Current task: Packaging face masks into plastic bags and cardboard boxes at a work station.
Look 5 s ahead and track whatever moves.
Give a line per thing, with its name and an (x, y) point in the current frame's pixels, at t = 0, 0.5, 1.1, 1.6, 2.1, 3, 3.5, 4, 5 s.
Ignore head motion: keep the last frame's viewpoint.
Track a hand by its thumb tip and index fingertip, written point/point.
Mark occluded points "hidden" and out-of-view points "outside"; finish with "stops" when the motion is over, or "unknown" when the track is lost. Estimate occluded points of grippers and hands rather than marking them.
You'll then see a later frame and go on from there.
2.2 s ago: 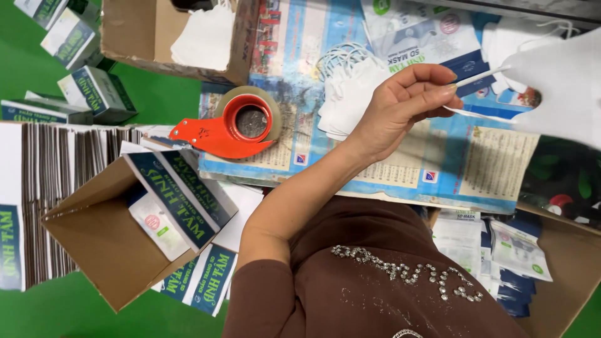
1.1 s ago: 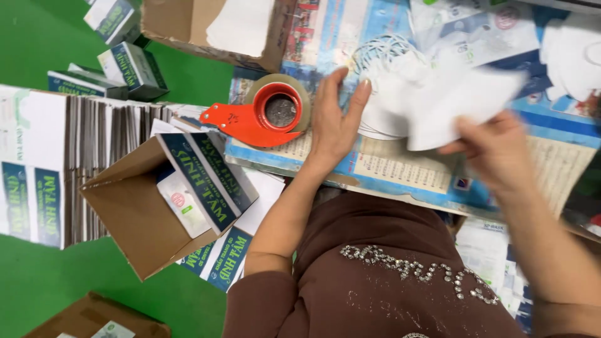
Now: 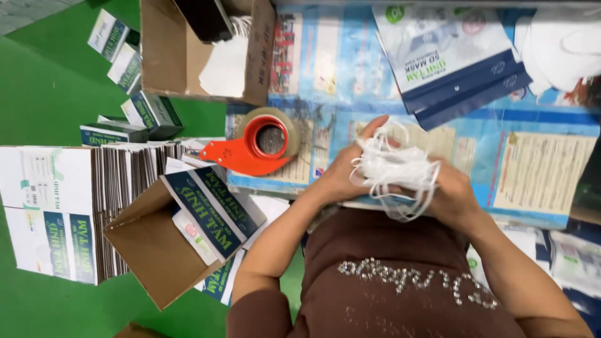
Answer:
stack of white face masks: (396, 169) (428, 181) (427, 211) (534, 113) (535, 112) (480, 167) hidden hidden hidden
white and blue mask pouch: (451, 58) (451, 58) (451, 58) (451, 44) (447, 43) (447, 112) (470, 190) (461, 203) (332, 99)
left hand: (393, 184)/(391, 129) (402, 183)/(412, 161) (414, 198)/(425, 187) (439, 82)/(446, 71) (451, 80)/(449, 79) (468, 168)/(477, 151) (484, 194)/(502, 161) (458, 196)/(458, 191) (323, 51)/(312, 58)
right hand: (399, 183)/(396, 158) (430, 174)/(441, 150) (423, 192)/(427, 151) (500, 117)/(494, 105) (494, 121)/(497, 103) (440, 160)/(463, 135) (465, 206)/(464, 199) (474, 201)/(494, 153) (465, 123)/(464, 129)

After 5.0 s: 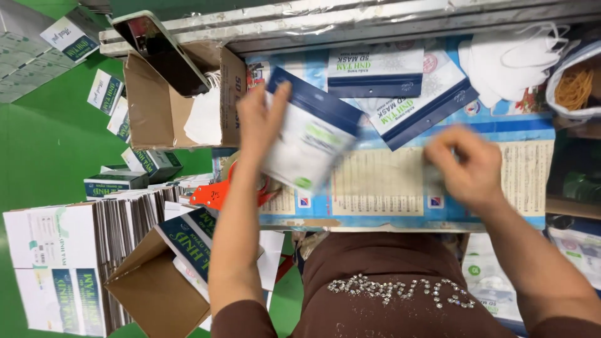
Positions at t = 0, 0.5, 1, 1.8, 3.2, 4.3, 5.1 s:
white and blue mask pouch: (308, 133) (285, 123) stops
stack of white face masks: hidden hidden hidden (431, 190) (481, 142) hidden hidden
white and blue mask pouch: (423, 105) (423, 105) (398, 83) (398, 87) (403, 77) (423, 184) (415, 208)
left hand: (291, 94)/(284, 100) (372, 104)/(374, 82) (429, 143)/(411, 111) (383, 185)/(394, 159) (413, 124)/(409, 122) (450, 228)/(457, 196) (429, 187)/(415, 183)

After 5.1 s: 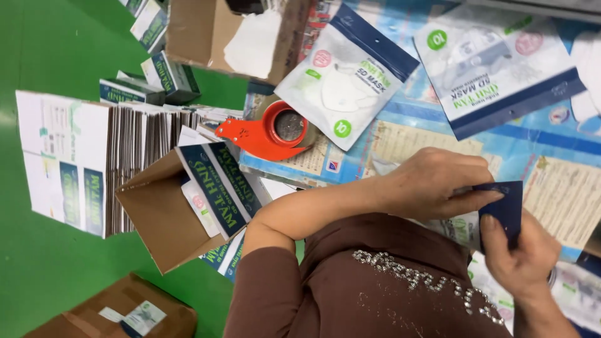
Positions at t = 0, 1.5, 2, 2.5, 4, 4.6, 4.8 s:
white and blue mask pouch: (465, 218) (341, 72) (354, 73) stops
stack of white face masks: hidden hidden hidden hidden (475, 222) (573, 171) (575, 174)
white and blue mask pouch: (498, 70) (498, 70) (538, 64) (521, 74) (504, 70) (485, 74) (485, 71)
left hand: (494, 201)/(477, 192) (450, 65)/(472, 39) (511, 108)/(520, 87) (506, 143)/(508, 83) (442, 202)/(468, 197) (494, 124)/(495, 121) (502, 117)/(505, 116)
right hand: (487, 217)/(494, 210) (559, 168)/(580, 145) outside unknown

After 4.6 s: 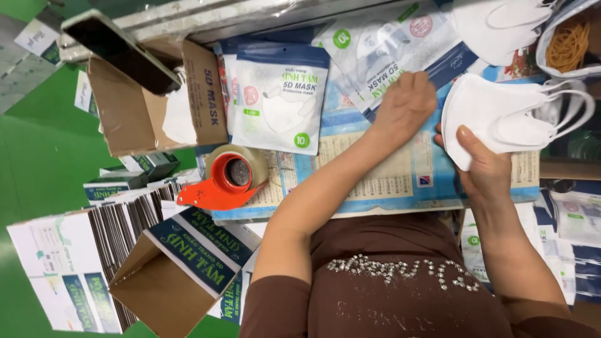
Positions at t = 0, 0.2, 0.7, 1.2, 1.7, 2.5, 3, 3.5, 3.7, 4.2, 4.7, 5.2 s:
stack of white face masks: (498, 115) (499, 117) (467, 110) (509, 131) (464, 179) hidden hidden hidden hidden hidden hidden hidden
white and blue mask pouch: (394, 56) (392, 55) (394, 86) (403, 78) (435, 144) (476, 205) (432, 197) (354, 157) (255, 122) (251, 124) (262, 127) (246, 108)
left hand: (421, 96)/(420, 94) (424, 88)/(424, 86) (402, 111)/(399, 93) (429, 146)/(426, 129) (451, 183)/(448, 156) (470, 201)/(466, 184) (436, 189)/(433, 180) (318, 108)/(311, 112) (236, 65)/(226, 68) (229, 69)/(213, 55) (253, 80)/(245, 68) (358, 61)/(358, 42)
right hand: (462, 129)/(464, 108) (461, 130)/(471, 105) (431, 128)/(444, 98) (448, 144)/(449, 126) (445, 160)/(472, 122) (461, 184)/(483, 158) (431, 192)/(433, 186) (453, 178)/(454, 181) outside outside (570, 3)/outside outside

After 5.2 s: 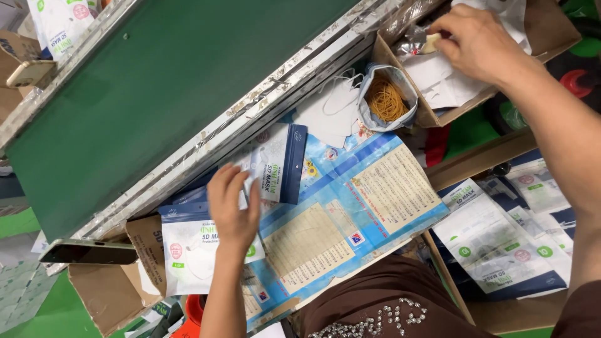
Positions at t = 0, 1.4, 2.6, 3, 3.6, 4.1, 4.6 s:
stack of white face masks: hidden hidden outside (280, 95) (313, 201) (313, 229) (326, 243)
shiny foil snack wrapper: (415, 42) (429, 38) (429, 38) (429, 38) hidden hidden hidden
left hand: (252, 182)/(243, 173) (212, 89)/(203, 82) outside (280, 116)/(247, 90) (294, 256)/(266, 219) (301, 258)/(292, 228) (326, 255)/(314, 235)
right hand: (436, 49)/(433, 37) (469, 189)/(471, 195) (484, 67)/(504, 58) (454, 136)/(471, 135) (321, 219)/(315, 203) (338, 238)/(333, 207) (341, 244)/(329, 219)

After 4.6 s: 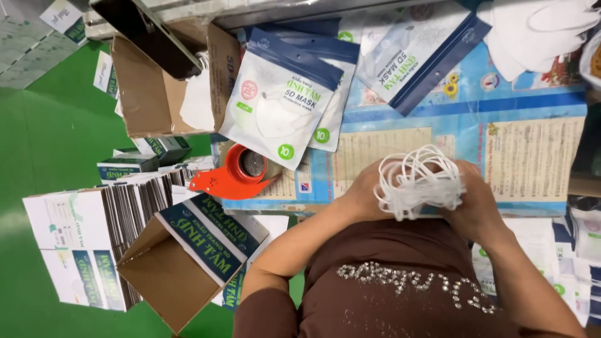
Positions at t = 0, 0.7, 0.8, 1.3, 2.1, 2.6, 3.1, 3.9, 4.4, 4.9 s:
stack of white face masks: (420, 188) (523, 116) (512, 117) (509, 116) (503, 175) hidden hidden hidden hidden hidden
white and blue mask pouch: (423, 56) (420, 41) (417, 44) (412, 75) (438, 159) (484, 201) (475, 219) (263, 108) (265, 115) (264, 142)
bunch of empty mask pouches: hidden hidden hidden hidden (518, 257) (518, 257) (518, 257) (518, 257) (503, 248) (567, 227)
left hand: (418, 200)/(420, 173) (434, 79)/(433, 75) (433, 79)/(432, 76) (440, 124)/(435, 113) (483, 202)/(484, 181) (478, 197)/(483, 184) (446, 197)/(442, 190) (250, 109)/(223, 89) (226, 105)/(218, 93) (446, 267)/(460, 191)
right hand: (428, 197)/(432, 165) (475, 130)/(484, 105) (467, 134)/(479, 106) (465, 133)/(485, 102) (483, 185)/(481, 178) (498, 207)/(514, 177) (455, 236)/(475, 245) (522, 236)/(539, 230) (514, 261)/(533, 263) outside

